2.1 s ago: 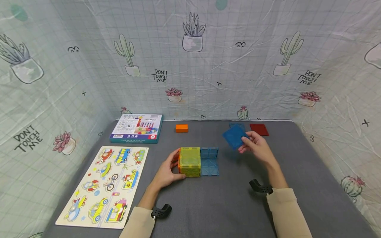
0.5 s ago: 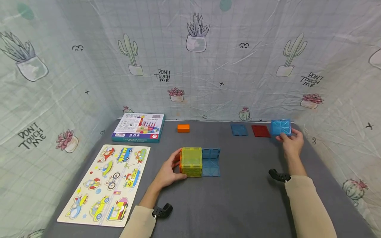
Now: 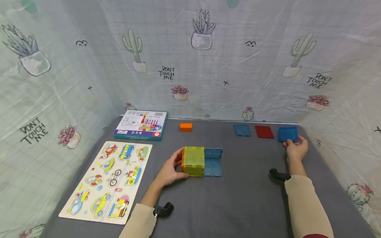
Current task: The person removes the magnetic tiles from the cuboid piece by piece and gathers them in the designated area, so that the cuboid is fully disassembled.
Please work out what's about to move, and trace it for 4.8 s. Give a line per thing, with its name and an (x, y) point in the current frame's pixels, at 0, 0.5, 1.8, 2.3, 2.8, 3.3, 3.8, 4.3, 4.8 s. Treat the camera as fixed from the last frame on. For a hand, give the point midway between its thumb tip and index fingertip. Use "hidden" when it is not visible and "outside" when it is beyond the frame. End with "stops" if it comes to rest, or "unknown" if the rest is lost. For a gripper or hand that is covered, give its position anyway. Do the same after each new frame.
right hand: (293, 138) (295, 137) (295, 137) (293, 135) (293, 127) (283, 123) (274, 126) (258, 128) (238, 136)

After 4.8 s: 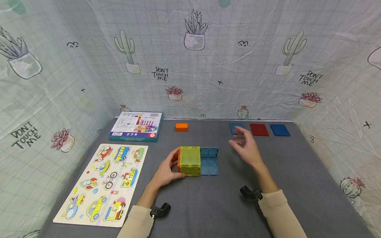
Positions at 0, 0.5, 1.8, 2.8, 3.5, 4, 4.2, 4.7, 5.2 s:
light blue translucent square magnetic tile: (209, 152) (209, 152) (209, 152) (209, 151) (211, 150) (211, 148) (212, 146) (216, 143) (222, 142)
right hand: (233, 135) (221, 142) (215, 156) (215, 155) (216, 154) (217, 151) (218, 150) (222, 145) (229, 143)

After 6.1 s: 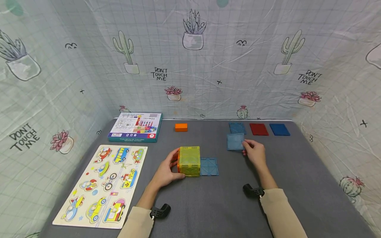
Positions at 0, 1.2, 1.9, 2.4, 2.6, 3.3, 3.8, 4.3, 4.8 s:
right hand: (243, 142) (250, 144) (250, 144) (250, 145) (250, 145) (250, 144) (252, 139) (246, 136) (232, 138)

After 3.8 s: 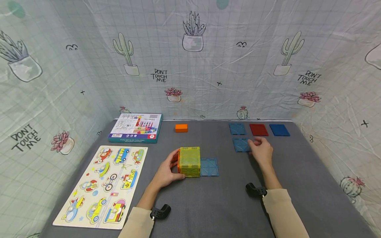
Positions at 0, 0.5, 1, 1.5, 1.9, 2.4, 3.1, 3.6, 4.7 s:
light blue translucent square magnetic tile: (209, 167) (209, 167) (209, 167) (209, 167) (209, 167) (208, 167) (209, 167) (209, 165) (210, 159)
right hand: (252, 139) (246, 137) (231, 138) (216, 146) (208, 154) (206, 164) (208, 168) (208, 164) (210, 155)

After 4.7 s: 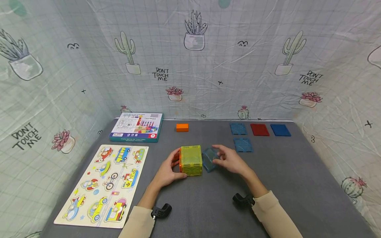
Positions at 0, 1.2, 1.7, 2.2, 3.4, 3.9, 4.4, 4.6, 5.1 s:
light blue translucent square magnetic tile: (211, 159) (221, 147) (232, 142) (248, 136) (268, 144) stops
right hand: (211, 155) (225, 142) (237, 137) (254, 134) (277, 143) (275, 146) (275, 147) (275, 147) (278, 141)

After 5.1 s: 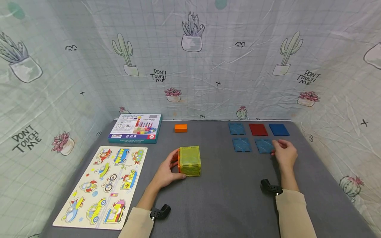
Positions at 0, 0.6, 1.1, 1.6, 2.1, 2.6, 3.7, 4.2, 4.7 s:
right hand: (276, 140) (275, 132) (268, 129) (261, 128) (247, 128) (225, 126) (187, 153) (189, 155) (190, 155)

